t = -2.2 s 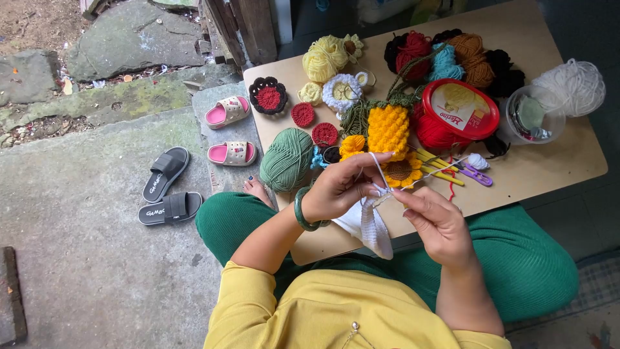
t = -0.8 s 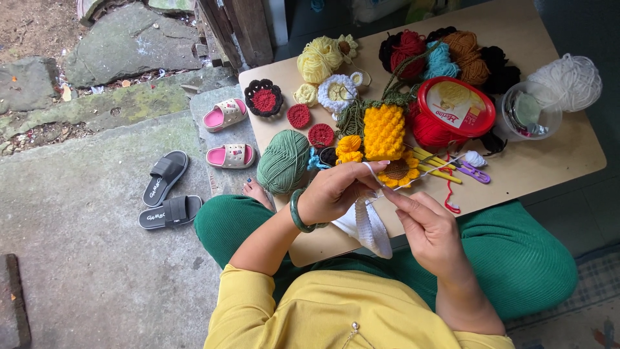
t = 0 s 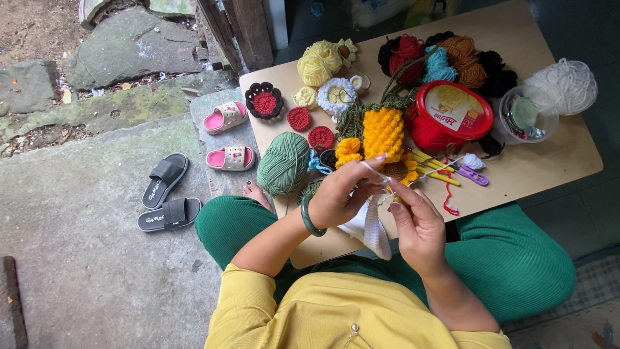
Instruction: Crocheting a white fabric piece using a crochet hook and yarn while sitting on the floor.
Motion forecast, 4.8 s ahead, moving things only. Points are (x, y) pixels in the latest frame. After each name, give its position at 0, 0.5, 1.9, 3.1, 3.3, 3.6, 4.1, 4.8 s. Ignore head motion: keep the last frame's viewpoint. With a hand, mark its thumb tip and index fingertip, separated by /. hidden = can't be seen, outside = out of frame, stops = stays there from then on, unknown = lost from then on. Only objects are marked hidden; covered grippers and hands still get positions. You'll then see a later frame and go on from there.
yellow-handled crochet hook: (392, 193) (396, 196) (400, 196) (399, 206) (400, 206) (391, 198) stops
left hand: (381, 185)/(383, 163) (380, 194)/(374, 141) (387, 200)/(386, 148) (379, 201)/(383, 151) (382, 201)/(387, 158) (377, 193)/(385, 158) (381, 193)/(389, 166) (382, 194)/(385, 171)
right hand: (395, 203)/(389, 179) (396, 203)/(395, 185) (405, 205)/(402, 184) (403, 212)/(391, 192) (402, 211)/(392, 192) (403, 213)/(389, 201) (413, 213)/(391, 196) (400, 212)/(387, 190)

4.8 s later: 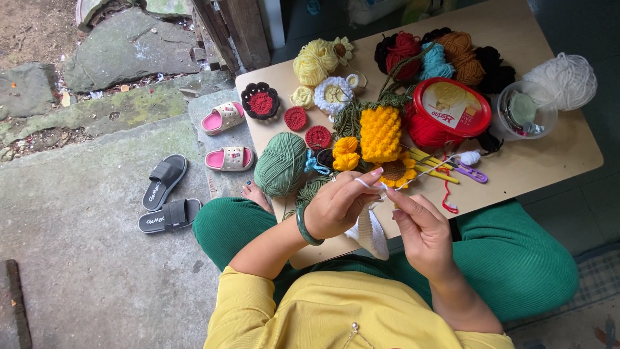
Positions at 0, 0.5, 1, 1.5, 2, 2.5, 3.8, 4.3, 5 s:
white crocheted fabric piece: (370, 233) (366, 229) (361, 228) (371, 240) (365, 230) (358, 225) (366, 232) (369, 233) (364, 228)
left hand: (379, 193)/(381, 171) (383, 195)/(367, 140) (369, 193)/(365, 140) (384, 195)/(387, 161) (377, 195)/(372, 145) (366, 193)/(370, 148) (376, 190)/(384, 164) (374, 187)/(377, 167) (375, 196)/(369, 144)

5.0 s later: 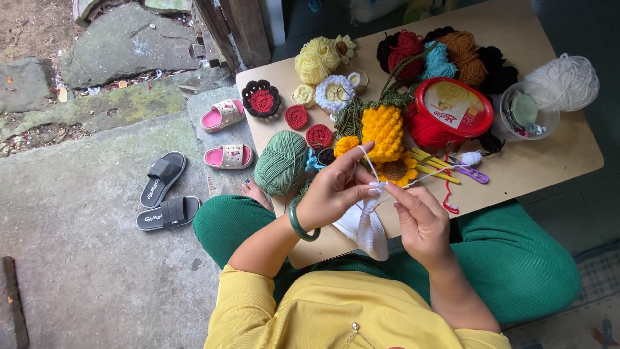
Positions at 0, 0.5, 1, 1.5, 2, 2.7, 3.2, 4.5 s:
yellow-handled crochet hook: (388, 189) (385, 193) (398, 197) (393, 203) (400, 210) (390, 196) (388, 192) (390, 197)
left hand: (377, 194)/(372, 141) (373, 193)/(377, 149) (380, 198)/(384, 155) (366, 200)/(382, 168) (375, 208)/(389, 172) (379, 193)/(390, 166) (381, 187)/(388, 169) (372, 191)/(382, 157)
right hand: (397, 201)/(386, 186) (396, 208)/(379, 191) (399, 203)/(395, 187) (400, 211)/(395, 204) (403, 217)/(394, 197) (402, 214)/(386, 196) (395, 208)/(384, 188) (397, 210)/(384, 191)

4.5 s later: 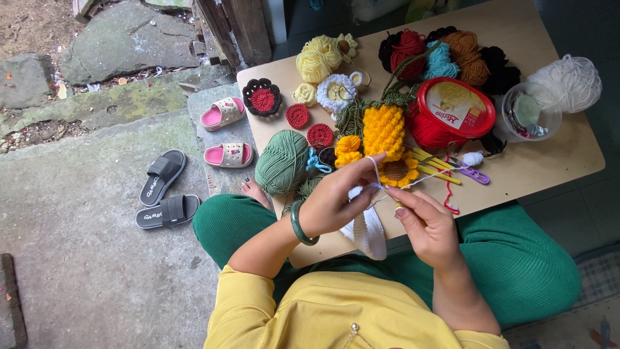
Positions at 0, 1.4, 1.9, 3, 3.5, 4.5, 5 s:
white crocheted fabric piece: (365, 229) (360, 230) (366, 236) (377, 236) (379, 236) (373, 238) (367, 228)
yellow-handled crochet hook: (391, 196) (407, 210) (392, 196) (390, 194) (392, 201) (399, 202) (401, 199)
left hand: (374, 190)/(385, 155) (372, 202)/(391, 171) (381, 197)/(393, 170) (380, 190)/(395, 176) (382, 188)/(390, 171) (386, 192)/(401, 173) (379, 194)/(387, 160)
right hand: (398, 209)/(386, 189) (414, 218)/(407, 209) (404, 212)/(391, 198) (397, 209)/(386, 190) (392, 208)/(389, 186) (405, 204)/(401, 186) (399, 201)/(402, 191)

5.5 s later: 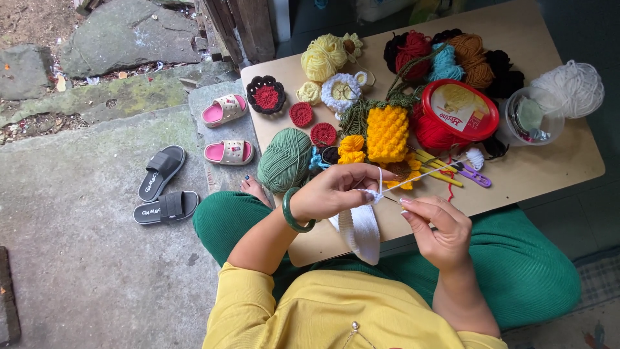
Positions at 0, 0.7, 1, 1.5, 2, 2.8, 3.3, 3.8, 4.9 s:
white crocheted fabric piece: (359, 229) (359, 230) (360, 232) (373, 239) (378, 236) (380, 235) (382, 233) (375, 227) (371, 231)
yellow-handled crochet hook: (402, 204) (414, 212) (410, 209) (397, 194) (397, 194) (393, 190) (395, 198) (398, 194) (409, 201)
left hand: (372, 198)/(391, 178) (374, 200)/(392, 180) (378, 205)/(394, 184) (389, 195)/(405, 178) (386, 192)/(403, 180) (387, 185)/(403, 174) (388, 184)/(399, 170) (392, 192)/(397, 163) (390, 198)/(400, 163)
right hand: (402, 209)/(400, 203) (405, 211)/(402, 204) (412, 217)/(409, 202) (406, 214)/(393, 197) (407, 215)/(392, 194) (402, 210)/(390, 189) (394, 206)/(390, 182) (398, 201)/(395, 184) (405, 202)/(408, 190)

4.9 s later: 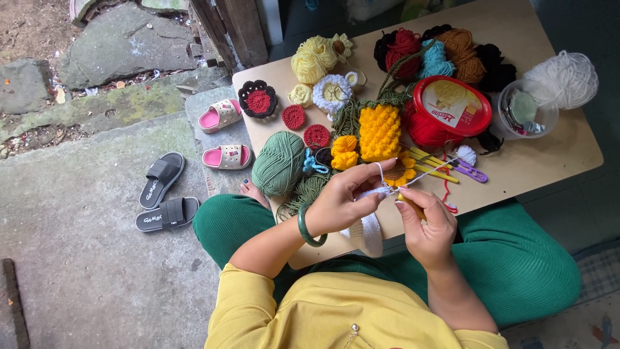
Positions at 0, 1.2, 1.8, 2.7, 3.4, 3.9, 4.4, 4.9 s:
white crocheted fabric piece: (366, 231) (357, 230) (357, 228) (358, 233) (357, 232) (358, 232) (373, 228) (398, 182)
yellow-handled crochet hook: (403, 200) (411, 213) (408, 206) (401, 206) (408, 211) (405, 211) (416, 203) (456, 186)
left hand: (384, 198)/(392, 162) (369, 206)/(388, 190) (375, 204)/(390, 184) (376, 205)/(392, 172) (376, 207)/(394, 177) (374, 206)/(394, 182) (395, 204)/(409, 168) (392, 208)/(412, 189)
right hand: (399, 200)/(401, 188) (405, 216)/(401, 211) (401, 207)/(402, 198) (401, 213)/(398, 203) (402, 212)/(401, 206) (409, 218)/(405, 209) (416, 209)/(411, 193) (466, 209)/(460, 186)

